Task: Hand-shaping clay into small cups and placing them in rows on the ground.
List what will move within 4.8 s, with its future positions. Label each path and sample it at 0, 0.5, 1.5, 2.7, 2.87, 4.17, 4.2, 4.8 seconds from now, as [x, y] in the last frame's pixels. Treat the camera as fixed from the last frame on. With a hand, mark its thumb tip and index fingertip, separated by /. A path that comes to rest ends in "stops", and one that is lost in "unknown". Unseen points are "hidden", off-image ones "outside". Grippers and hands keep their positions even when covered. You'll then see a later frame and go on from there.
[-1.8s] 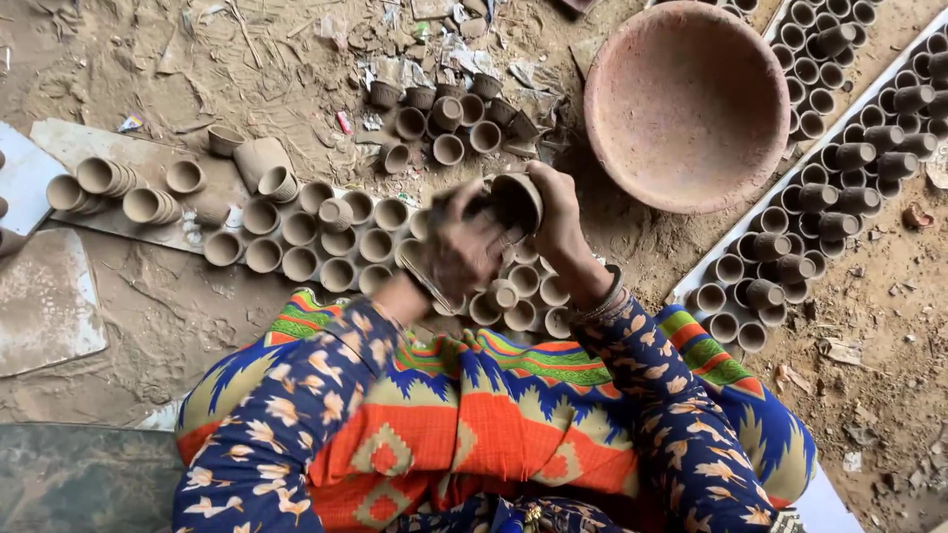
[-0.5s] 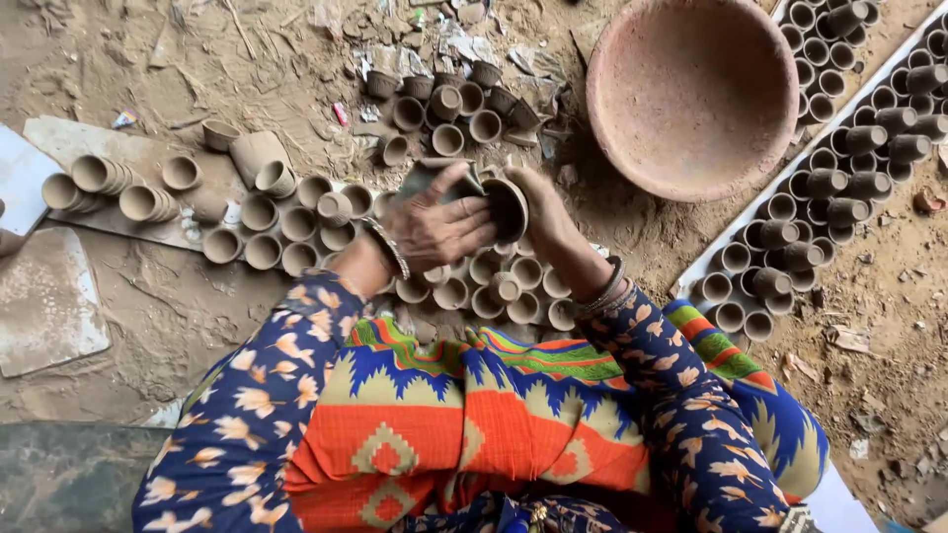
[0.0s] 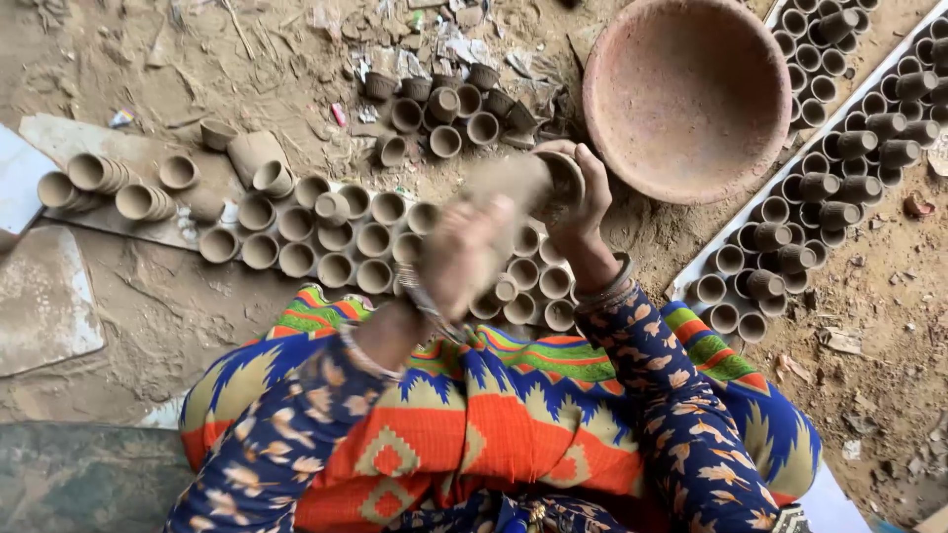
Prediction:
dusty piece of sandpaper: [501, 190] [380, 178] [384, 185] [256, 203] [268, 206] [162, 276] [161, 278] [276, 249]
small clay cup: [554, 185] [508, 177] hidden hidden hidden hidden hidden hidden
long white board loaded with clay cups: [315, 225] [315, 225] [315, 225] [315, 225] [318, 213] [269, 231] stops
left hand: [501, 202]/[493, 222] [369, 163]/[384, 153] [370, 143]/[364, 180] [269, 187]/[280, 191] [268, 184]/[279, 186] [103, 272]/[128, 271] [102, 266]/[128, 265] [259, 259]/[288, 270]
right hand: [593, 146]/[542, 148] [547, 140]/[516, 148] [461, 210]/[460, 135] [639, 248]/[631, 277] [648, 248]/[630, 278] [544, 202]/[565, 180] [540, 201]/[561, 178] [423, 161]/[432, 162]

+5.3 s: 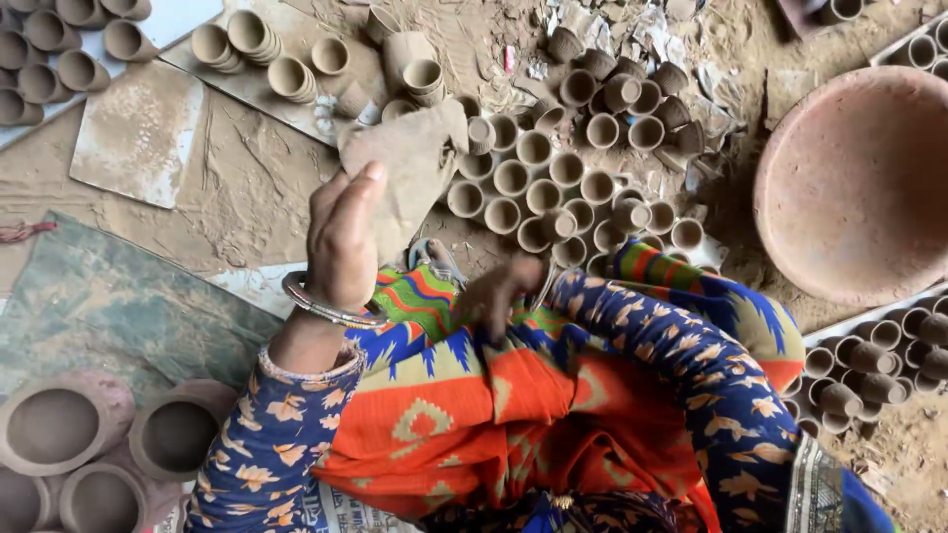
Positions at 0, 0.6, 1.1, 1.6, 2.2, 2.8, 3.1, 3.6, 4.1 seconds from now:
dusty piece of sandpaper: [406, 166] [410, 176] [389, 193] [364, 174] [451, 209] [380, 164] [492, 159] hidden hidden
small clay cup: hidden hidden hidden [494, 197] [482, 190] [541, 174] hidden hidden hidden
left hand: [380, 190]/[383, 180] [371, 177]/[404, 167] [359, 217]/[368, 202] [334, 192]/[336, 174] [436, 183]/[461, 153] [394, 194]/[401, 148] [547, 213]/[591, 180] [625, 278]/[647, 249] [606, 193]/[590, 143]
right hand: [523, 302]/[498, 336] [509, 209]/[518, 204] [490, 228]/[488, 224] [482, 202]/[480, 199] [507, 169]/[516, 172] [560, 125]/[520, 172] [540, 120]/[502, 171] [570, 140]/[550, 166] [581, 188]/[568, 162]

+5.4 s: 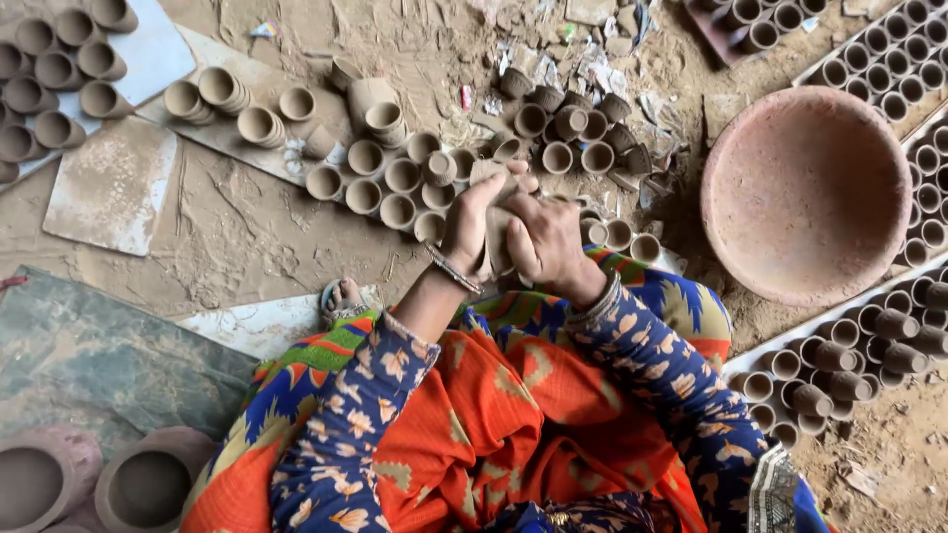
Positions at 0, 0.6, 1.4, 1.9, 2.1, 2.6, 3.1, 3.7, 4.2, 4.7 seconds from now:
dusty piece of sandpaper: [496, 207] [494, 211] [499, 215] [491, 225] [488, 227] [482, 232] [472, 201] [488, 230] [465, 202] [541, 216]
small clay cup: hidden hidden hidden [498, 258] [501, 254] [509, 239] [551, 201] [538, 199] [536, 209] [545, 188]
left hand: [497, 172]/[515, 161] [491, 170]/[510, 146] [493, 173]/[513, 153] [486, 161]/[506, 152] [491, 170]/[510, 160] [476, 181]/[497, 177] [552, 245]/[560, 200] [548, 230]/[548, 205] [523, 244]/[536, 219] [547, 217]/[555, 213]
right hand: [509, 223]/[506, 210] [497, 241]/[514, 235] [498, 250]/[499, 229] [495, 267]/[493, 244] [493, 245]/[488, 221] [520, 225]/[494, 221] [544, 184]/[538, 167] [559, 163]/[530, 184] [547, 178]/[528, 181] [577, 156]/[542, 163]

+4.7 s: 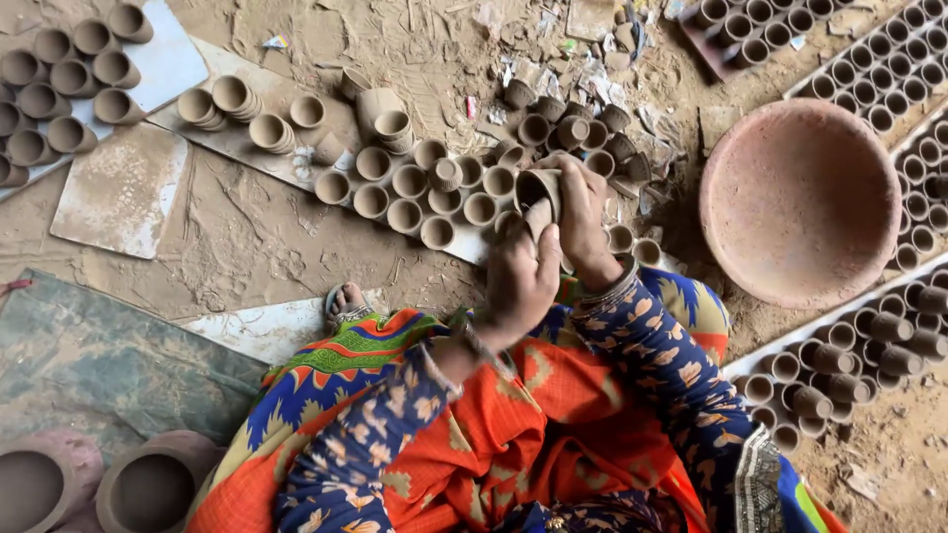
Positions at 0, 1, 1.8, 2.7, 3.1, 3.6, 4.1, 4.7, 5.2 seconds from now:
dusty piece of sandpaper: [536, 222] [535, 220] [481, 203] [481, 192] [494, 221] [473, 196] [464, 175] [484, 155] [475, 169]
small clay cup: [541, 194] [547, 198] [528, 210] [534, 150] [521, 166] [513, 179] [506, 173] [530, 142] [505, 175]
left hand: [543, 222]/[550, 219] [548, 231]/[556, 252] [523, 237]/[534, 217] [481, 183]/[489, 144] [478, 176]/[491, 145] [459, 167]/[487, 134] [463, 183]/[466, 140] [482, 167]/[481, 118] [482, 169]/[455, 121]
right hand: [571, 163]/[537, 170] [577, 173]/[539, 167] [536, 187]/[531, 176] [593, 132]/[541, 106] [534, 175]/[532, 126] [509, 231]/[525, 135] [487, 212]/[516, 135] [543, 162]/[542, 150] [501, 197]/[495, 189]

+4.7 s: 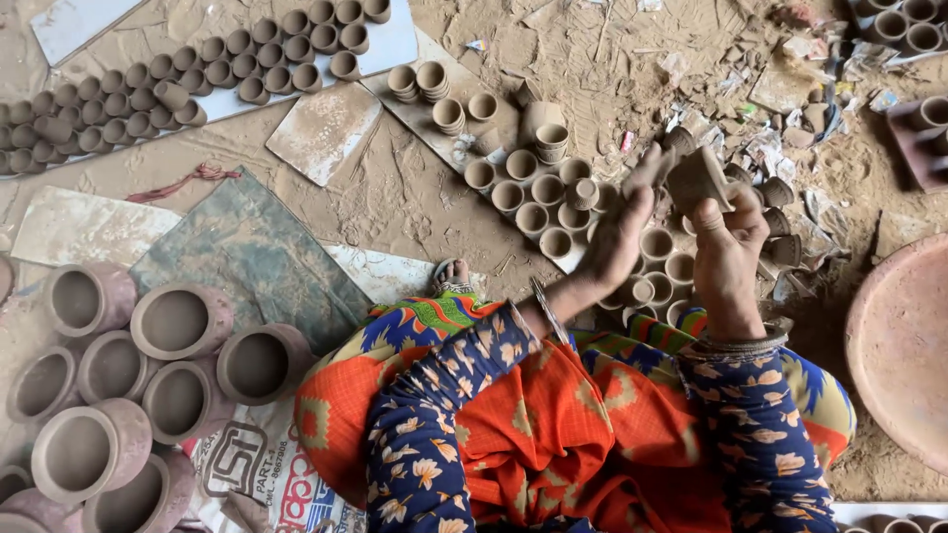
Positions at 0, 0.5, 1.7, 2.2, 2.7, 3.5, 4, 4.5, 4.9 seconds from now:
dusty piece of sandpaper: [647, 181] [632, 192] [654, 213] [658, 214] [670, 213] [626, 189] [633, 195] [625, 195] [616, 194]
small clay cup: [698, 181] [656, 207] hidden hidden [662, 225] [665, 208] [671, 210] [659, 211] [648, 215]
left hand: [644, 190]/[655, 148] [640, 194]/[629, 144] [675, 233]/[680, 185] [649, 220]/[656, 174] [660, 233]/[659, 176] [630, 197]/[646, 155] [666, 240]/[678, 192] [652, 216]/[675, 180] [626, 198]/[647, 182]
right hand: [704, 203]/[707, 191] [645, 226]/[641, 217] [667, 233]/[659, 220] [656, 235]/[650, 222] [651, 244]/[642, 235] [668, 240]/[666, 215] [662, 233]/[658, 224] [653, 235]/[654, 218] [641, 242]/[639, 219]

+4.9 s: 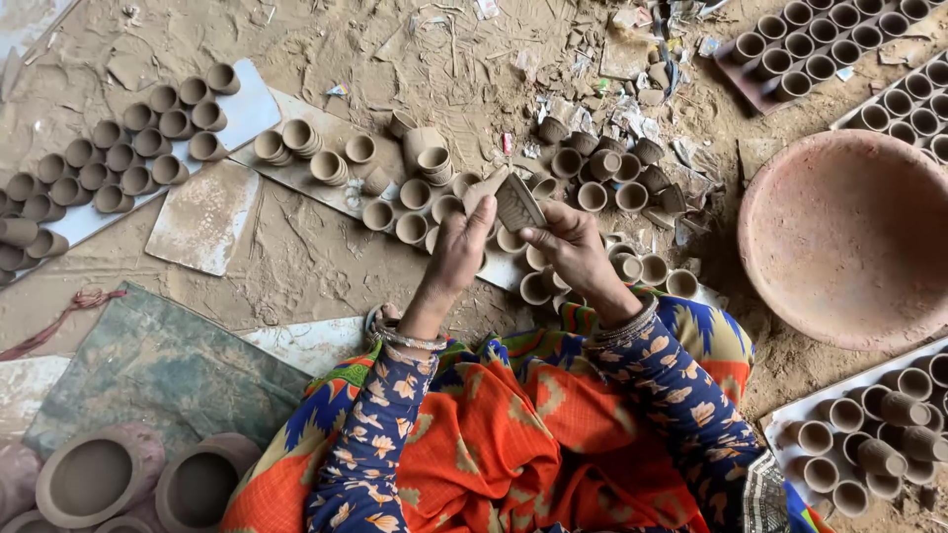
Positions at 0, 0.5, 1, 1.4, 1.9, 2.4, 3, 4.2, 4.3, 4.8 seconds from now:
dusty piece of sandpaper: [483, 195] [492, 194] [494, 196] [504, 206] [504, 205] [496, 227] [497, 200] [504, 189] [504, 189] [444, 176]
small clay cup: [520, 204] [531, 198] [534, 206] [526, 211] [516, 218] [505, 225] hidden [484, 239] [487, 243] [506, 226]
left hand: [491, 197]/[508, 175] [535, 227]/[530, 182] [532, 223]/[519, 177] [528, 221]/[517, 176] [523, 219]/[518, 179] [475, 201]/[513, 199] [508, 219]/[516, 200] [456, 187]/[500, 196] [459, 189]/[504, 199] [421, 176]/[456, 149]
right hand: [523, 231]/[514, 210] [522, 228]/[515, 213] [518, 235]/[513, 216] [527, 235]/[524, 230] [516, 234]/[509, 211] [511, 257]/[503, 231] [512, 235]/[510, 226] [510, 261]/[508, 200] [497, 266]/[502, 204] [502, 263]/[515, 197]

